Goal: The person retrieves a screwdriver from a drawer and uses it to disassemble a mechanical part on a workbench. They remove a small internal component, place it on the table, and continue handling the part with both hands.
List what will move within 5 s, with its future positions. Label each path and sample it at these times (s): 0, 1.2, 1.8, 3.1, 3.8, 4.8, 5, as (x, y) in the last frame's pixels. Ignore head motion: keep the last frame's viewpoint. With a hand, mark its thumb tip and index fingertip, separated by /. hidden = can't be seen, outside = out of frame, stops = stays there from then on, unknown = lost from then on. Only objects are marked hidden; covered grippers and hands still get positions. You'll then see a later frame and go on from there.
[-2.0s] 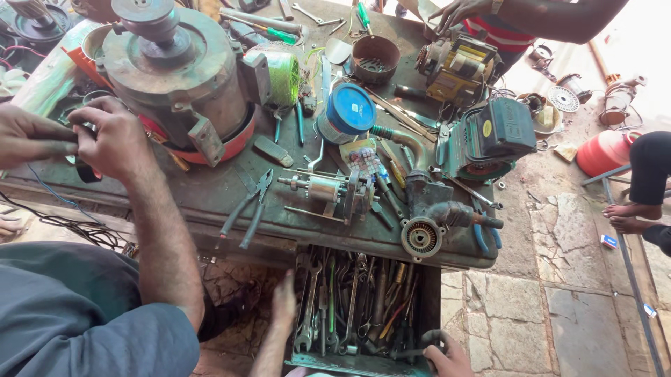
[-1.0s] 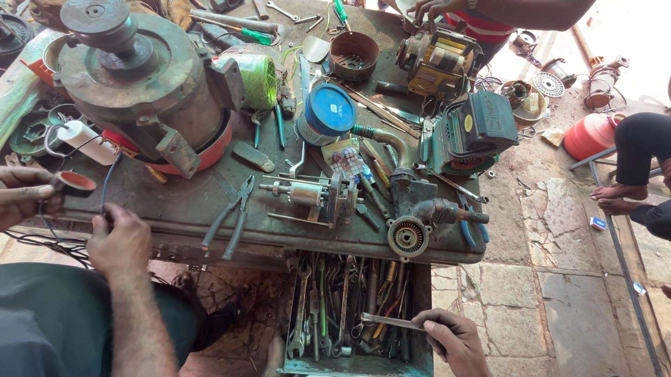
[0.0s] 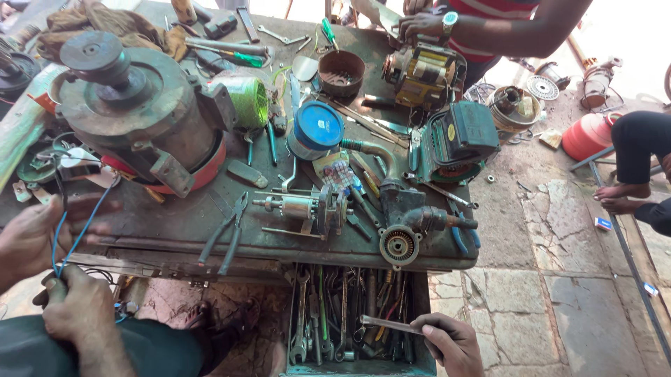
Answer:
teal metal tool drawer: (359, 320) (357, 282) (381, 268) stops
flat metal screwdriver tool: (393, 325) (396, 319) (469, 261) (305, 52) hidden hidden hidden
left hand: (40, 267)/(33, 279) (321, 284)/(316, 296) (465, 273)/(454, 273) (304, 61)/(305, 47) (318, 69)/(318, 60) (327, 189)/(325, 180) (326, 229)/(321, 221)
right hand: (428, 328)/(415, 326) (421, 318)/(412, 314) (534, 241)/(515, 235) (505, 223)/(495, 220) (470, 246)/(460, 244) (511, 248)/(502, 258) (501, 250)/(503, 264)

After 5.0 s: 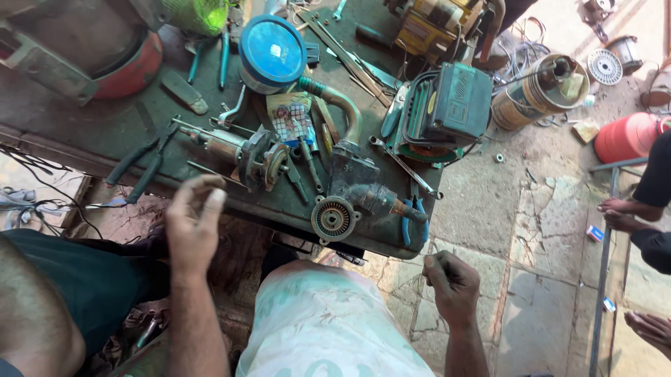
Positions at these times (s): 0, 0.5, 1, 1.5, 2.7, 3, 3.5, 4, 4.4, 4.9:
left hand: (221, 190)/(219, 178) (195, 169)/(178, 155) (207, 162)/(215, 154) (219, 150)/(226, 144) (220, 152)/(225, 145) (220, 150)/(225, 144) (218, 152)/(225, 143) (218, 150)/(224, 143) (217, 150)/(224, 140) (213, 148)/(222, 143)
right hand: (430, 259)/(428, 273) (392, 245)/(394, 253) (382, 233)/(381, 241) (378, 231)/(379, 240) (370, 231)/(372, 240) (369, 231)/(371, 241) (366, 230)/(367, 242) (361, 226)/(362, 236) (359, 224)/(361, 233) (371, 218)/(369, 227)

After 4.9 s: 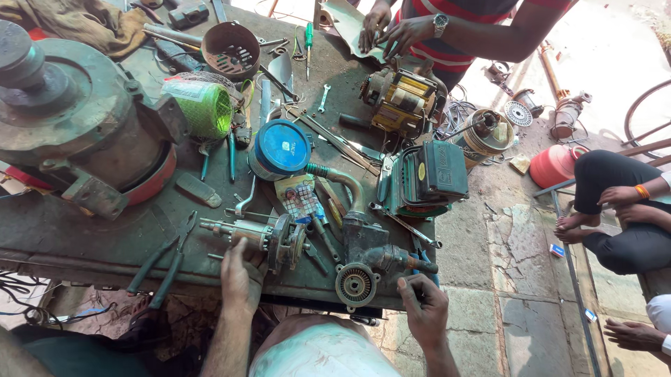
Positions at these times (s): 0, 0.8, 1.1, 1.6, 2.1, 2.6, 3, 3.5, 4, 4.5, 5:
left hand: (242, 241)/(247, 235) (240, 243)/(247, 234) (240, 241)/(248, 235) (241, 240)/(247, 231) (242, 242)/(247, 235) (241, 241)/(242, 233) (244, 237)/(240, 228) (244, 237)/(237, 228) (243, 239)/(236, 231) stops
right hand: (401, 282)/(400, 290) (415, 278)/(426, 267) (403, 279)/(428, 263) (402, 276)/(427, 261) (399, 273)/(423, 259) (397, 274)/(419, 258) (396, 274)/(419, 258) (396, 274)/(418, 257) (395, 274)/(417, 258) (401, 276)/(421, 260) (404, 280)/(423, 263)

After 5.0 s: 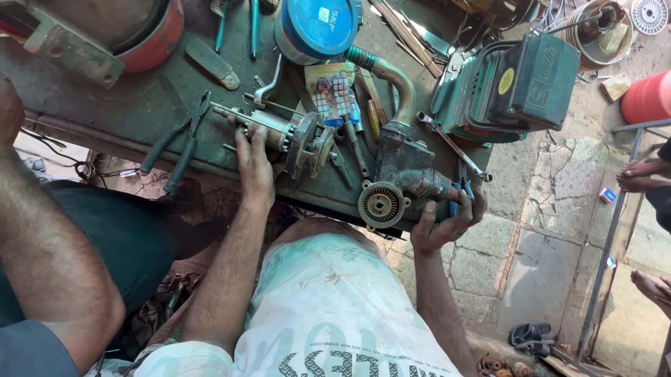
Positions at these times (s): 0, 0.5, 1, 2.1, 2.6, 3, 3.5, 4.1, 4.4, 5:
motor rotor with round end housing: (286, 138) (288, 140) (297, 156) (290, 188) (311, 179) (323, 171) (353, 206) (341, 149) (323, 154) (298, 164)
long offset ring spanner: (275, 73) (275, 73) (275, 73) (312, 110) (322, 90) (277, 98) stops
left hand: (258, 128)/(248, 116) (268, 126)/(258, 112) (289, 150)/(263, 123) (257, 167)/(263, 155) (267, 164)/(303, 157) (294, 174)/(324, 160) (309, 182)/(357, 180) (314, 154)/(347, 145) (290, 193)/(300, 189) (274, 141)/(292, 116)
right hand: (435, 206)/(463, 192) (434, 207)/(463, 193) (436, 208)/(464, 193) (437, 206)/(466, 191) (445, 210)/(479, 195) (398, 235)/(436, 198) (335, 258)/(386, 180) (330, 202)/(376, 110) (323, 209)/(369, 118) (302, 223)/(335, 128)

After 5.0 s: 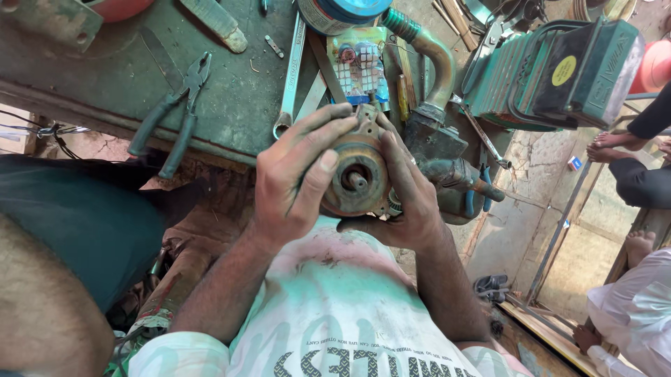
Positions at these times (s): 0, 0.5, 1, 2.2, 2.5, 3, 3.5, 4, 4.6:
motor rotor with round end housing: (354, 176) (354, 170) (334, 173) (334, 184) (349, 178) (356, 168) (354, 177) (367, 186) (362, 181)
short metal pipe sleeve: hidden hidden hidden hidden hidden hidden (353, 186) (388, 173) (372, 163)
left hand: (330, 149)/(349, 118) (335, 144)/(350, 113) (299, 151)/(314, 123) (296, 168)/(312, 135) (310, 163)/(325, 133) (324, 146)/(335, 119) (328, 143)/(342, 114) (394, 181)/(378, 149) (390, 170)/(381, 141)
right hand: (338, 227)/(390, 128) (335, 228)/(396, 126) (492, 186)/(496, 153) (475, 22)/outside unknown

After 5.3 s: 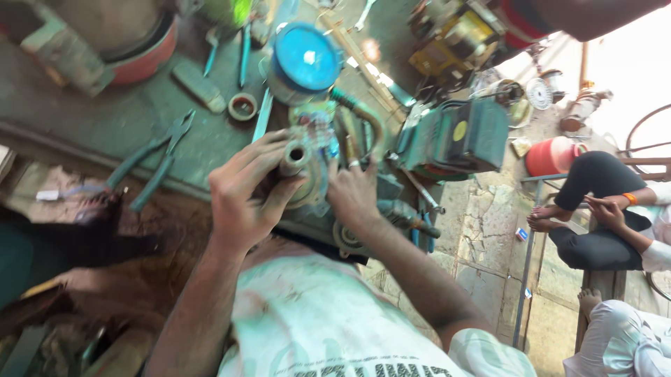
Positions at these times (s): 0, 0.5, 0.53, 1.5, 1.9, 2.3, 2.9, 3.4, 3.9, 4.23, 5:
motor rotor with round end housing: (304, 180) (318, 183) (318, 183) (318, 188) (322, 186) (321, 193) (315, 184) (304, 174) (293, 172) (284, 170) (293, 183)
short metal pipe sleeve: (295, 159) (329, 157) (329, 157) (320, 166) (336, 168) (321, 169) (277, 180) (301, 171) (414, 92) (396, 91) (398, 109)
dark steel rod: hidden (380, 117) (373, 130) (319, 157) (335, 135) (374, 106) (335, 136) (326, 132) (312, 125) (297, 118) (297, 118)
left hand: (307, 176)/(294, 151) (328, 176)/(316, 155) (328, 176)/(317, 155) (328, 181)/(316, 160) (327, 185)/(323, 165) (326, 186)/(314, 167) (312, 183)/(298, 163) (320, 173)/(303, 144) (327, 189)/(282, 133) (324, 194)/(244, 119) (330, 197)/(261, 134)
right hand: (340, 180)/(338, 162) (418, 147)/(406, 120) (418, 150)/(403, 123) (364, 170)/(351, 140) (365, 174)/(344, 143) (395, 129)/(390, 107) (344, 149)/(348, 132) (306, 186)/(298, 142) (397, 93)/(412, 64) (391, 98)/(397, 80) (390, 115)/(397, 102)

